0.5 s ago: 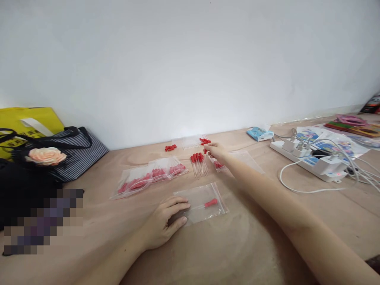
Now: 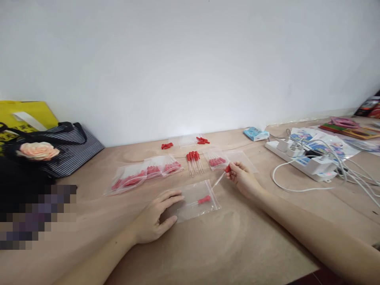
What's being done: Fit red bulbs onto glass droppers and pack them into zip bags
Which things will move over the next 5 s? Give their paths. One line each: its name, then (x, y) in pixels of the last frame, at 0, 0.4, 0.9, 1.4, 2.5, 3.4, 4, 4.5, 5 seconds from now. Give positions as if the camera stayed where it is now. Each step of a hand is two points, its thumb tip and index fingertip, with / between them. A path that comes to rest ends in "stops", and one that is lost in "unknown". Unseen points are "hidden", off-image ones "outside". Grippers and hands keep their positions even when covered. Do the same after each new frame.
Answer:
glass dropper with red bulb: (222, 177) (206, 186) (198, 196) (194, 197) (194, 196) (194, 196) hidden hidden hidden
glass dropper with red bulb: (199, 162) (199, 162) (199, 162) (199, 162) (206, 156) (215, 179) (194, 190) (194, 193) (194, 193)
glass dropper with red bulb: (196, 162) (196, 162) (196, 162) (196, 162) (196, 162) (196, 162) (196, 162) (202, 162) (206, 156)
left hand: (173, 216)/(185, 199) (174, 216)/(183, 191) (175, 216)/(184, 193) (176, 217)/(185, 197) (175, 218)/(182, 200) (176, 217)/(182, 193) (177, 216)/(183, 194) (177, 218)/(181, 202) (176, 219)/(179, 205)
right hand: (230, 163)/(232, 168) (216, 180)/(218, 181) (206, 194)/(204, 193) (208, 202)/(205, 196) (203, 148)/(203, 150) (219, 173)/(223, 171) (205, 187)/(202, 188) (202, 161)/(202, 158) (205, 155)/(206, 147)

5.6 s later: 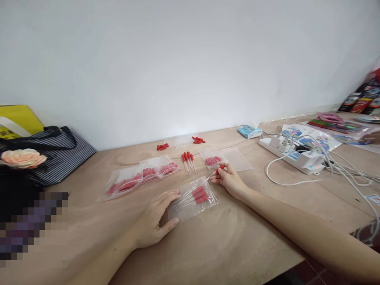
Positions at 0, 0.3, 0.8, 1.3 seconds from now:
glass dropper with red bulb: (215, 173) (205, 179) (196, 189) (196, 191)
right hand: (217, 169)/(219, 164) (207, 173)/(210, 174) (199, 187)/(204, 186) (202, 188)/(207, 185)

